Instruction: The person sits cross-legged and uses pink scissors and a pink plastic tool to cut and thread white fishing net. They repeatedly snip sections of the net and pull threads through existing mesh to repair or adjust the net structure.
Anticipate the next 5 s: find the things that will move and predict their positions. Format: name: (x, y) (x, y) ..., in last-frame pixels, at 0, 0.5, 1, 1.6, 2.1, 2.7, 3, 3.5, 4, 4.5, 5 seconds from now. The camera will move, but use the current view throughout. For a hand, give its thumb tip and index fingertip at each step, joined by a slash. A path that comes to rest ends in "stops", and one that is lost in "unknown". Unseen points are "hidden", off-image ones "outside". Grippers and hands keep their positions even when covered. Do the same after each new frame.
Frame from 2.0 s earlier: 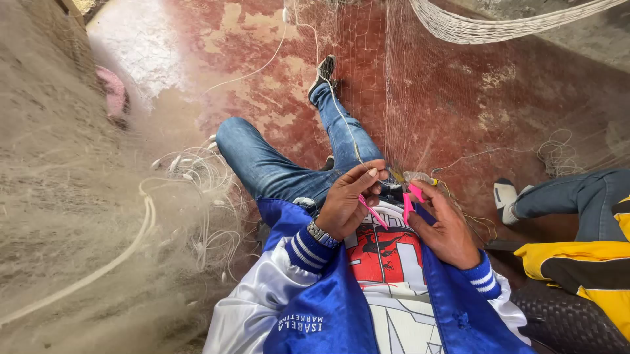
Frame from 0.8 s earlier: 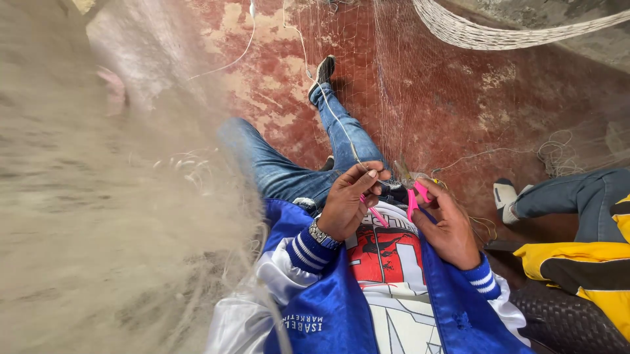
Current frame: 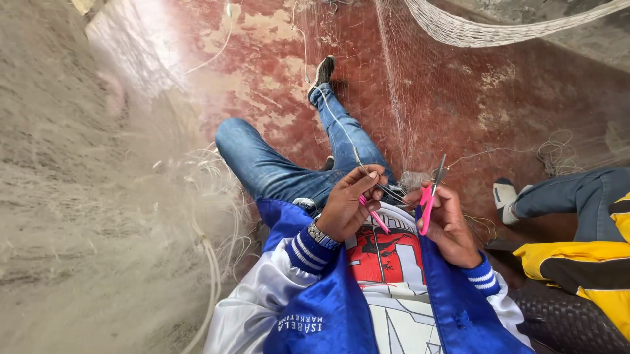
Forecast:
pink-handled scissors: (431, 194) (438, 192) (425, 188) (411, 193) (408, 195) (412, 191) (415, 190) (413, 191) (416, 190) stops
white fishing net with weighted edge cord: (363, 167) (374, 174) (369, 170) (365, 164) (369, 165) (374, 168) (375, 168) (377, 169) (376, 169) (376, 169) (361, 164)
left hand: (376, 175)/(381, 170) (394, 193)/(399, 186) (384, 182)/(393, 176) (377, 174)/(383, 168) (382, 177)/(387, 171) (387, 182)/(391, 165) (386, 181)/(390, 162) (391, 184)/(395, 167) (389, 184)/(390, 167) (389, 184)/(390, 166) (372, 173)/(374, 165)
right hand: (422, 225)/(427, 183) (428, 222)/(436, 179) (416, 213)/(436, 178) (412, 213)/(422, 179) (414, 214)/(421, 184) (418, 210)/(425, 183) (422, 207)/(429, 181) (420, 207)/(425, 184) (426, 202)/(427, 181) (430, 201)/(426, 181) (422, 210)/(432, 183)

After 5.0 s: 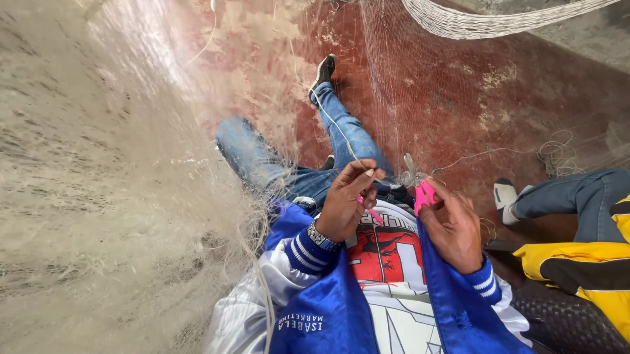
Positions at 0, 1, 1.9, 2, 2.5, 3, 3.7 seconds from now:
pink-handled scissors: (419, 187) (409, 192) (406, 191) (406, 191) (414, 195) (417, 198) (419, 196)
left hand: (372, 171)/(374, 164) (374, 172)/(379, 165) (369, 167)/(373, 162) (370, 168)/(377, 164) (380, 169)/(388, 164) (380, 168)/(389, 165) (384, 174)/(392, 165)
right hand: (423, 208)/(433, 181) (416, 212)/(421, 184) (414, 214)/(417, 184) (414, 213)/(416, 184) (419, 216)/(423, 189) (422, 216)/(429, 191) (424, 214)/(429, 189)

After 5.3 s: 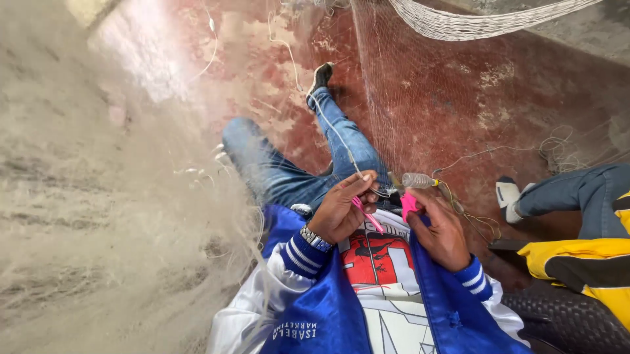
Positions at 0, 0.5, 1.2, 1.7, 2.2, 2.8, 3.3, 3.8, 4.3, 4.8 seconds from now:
pink-handled scissors: (408, 201) (523, 281) (454, 140) (430, 90) (421, 57) (362, 50) (360, 22) (369, 33) (358, 37) (329, 61)
pink plastic netting needle: (367, 214) (352, 202) (334, 152) (295, 108) (326, 93) (346, 66) (312, 69) (314, 68) (293, 60) (301, 57)
white fishing net with weighted edge cord: (358, 171) (337, 167) (320, 122) (290, 71) (326, 62) (350, 61) (314, 60) (314, 59) (291, 50) (299, 45)
left hand: (370, 179)/(376, 175) (344, 171)/(344, 169) (330, 129)/(325, 122) (290, 86)/(289, 80) (328, 74)/(328, 73) (356, 60)/(356, 60) (321, 61)/(321, 62) (321, 58)/(321, 59) (298, 47)/(297, 48) (308, 45)/(306, 43)
right hand: (408, 212)/(410, 189) (522, 279)/(480, 221) (471, 179)/(469, 143) (414, 97)/(426, 93) (407, 66)/(418, 62) (363, 49)/(356, 56) (361, 17)/(354, 33) (370, 27)/(371, 35) (355, 44)/(354, 45) (331, 72)/(332, 52)

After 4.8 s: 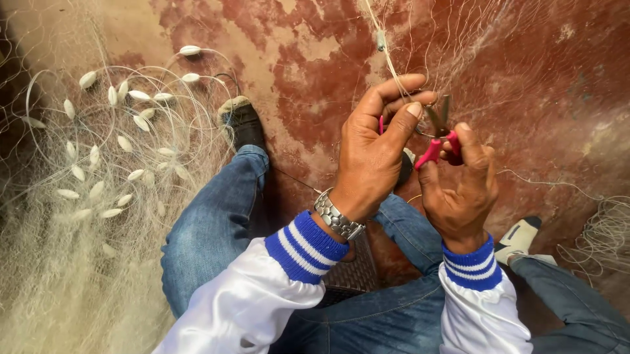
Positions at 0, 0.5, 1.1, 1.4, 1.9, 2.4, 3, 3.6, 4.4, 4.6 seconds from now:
pink-handled scissors: (441, 136) (439, 131) (435, 133) (433, 131) (442, 128) (432, 126) (432, 128) (433, 129) (447, 122) (474, 121)
pink plastic netting needle: (382, 125) (371, 113) (371, 115) (374, 116) (374, 118) (375, 120) (373, 120) (372, 121) (362, 120) (379, 159)
white fishing net with weighted edge cord: (397, 79) (383, 80) (384, 80) (388, 83) (389, 84) (389, 84) (388, 84) (387, 85) (376, 79) (382, 93)
left hand: (418, 107)/(420, 81) (397, 93)/(405, 73) (396, 93)/(406, 76) (401, 97)/(409, 79) (401, 97)/(407, 80) (401, 96)/(410, 79) (400, 98)/(407, 78) (401, 99)/(407, 81) (390, 90)/(400, 79) (394, 102)/(403, 90)
right hand: (429, 156)/(464, 129) (437, 152)/(465, 127) (431, 152)/(460, 123) (434, 149)/(455, 125) (439, 147)/(459, 125) (436, 149)/(456, 125) (439, 148)/(455, 127) (438, 151)/(458, 127) (434, 148)/(467, 117) (449, 162)/(471, 117)

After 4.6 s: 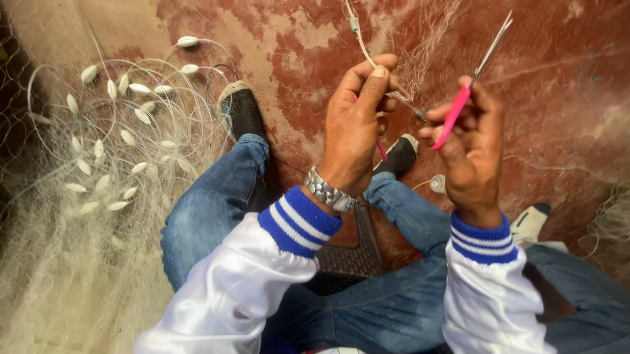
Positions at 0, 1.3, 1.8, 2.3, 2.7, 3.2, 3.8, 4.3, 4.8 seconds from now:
pink-handled scissors: (469, 87) outside outside outside outside outside outside outside outside
pink plastic netting needle: (372, 132) outside outside outside outside outside outside stops
white fishing net with weighted edge cord: (372, 62) outside (358, 347) (345, 342) (301, 328) (279, 336) stops
left hand: (384, 70)/(394, 58) outside outside/(360, 349) outside/(361, 329) (311, 340)/(321, 330) (290, 345)/(298, 351) (291, 348)/outside stops
right hand: (444, 130)/(466, 84) outside outside outside outside outside outside outside outside

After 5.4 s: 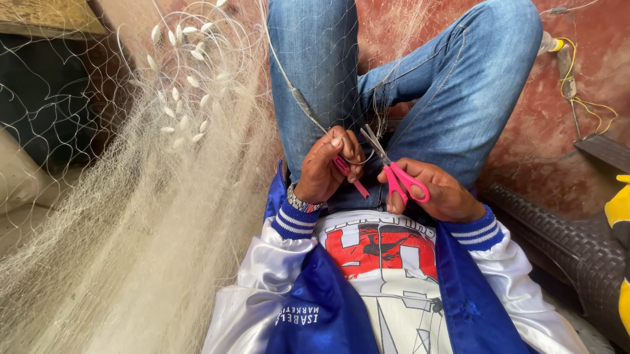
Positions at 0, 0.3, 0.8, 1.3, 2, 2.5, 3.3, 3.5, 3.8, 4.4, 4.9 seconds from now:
pink-handled scissors: (391, 168) (403, 172) (390, 160) (388, 159) (387, 155) (381, 156) (386, 151) (383, 147) (389, 139) (383, 143) (437, 120)
right hand: (416, 192)/(386, 185) (426, 198)/(395, 189) (410, 187)/(384, 172) (408, 186)/(387, 168) (423, 166)/(376, 171) (412, 172)/(374, 167) (391, 172)/(395, 139) (390, 160)/(395, 130) (399, 154)/(402, 128) (393, 153)/(392, 127) (439, 143)/(452, 116)

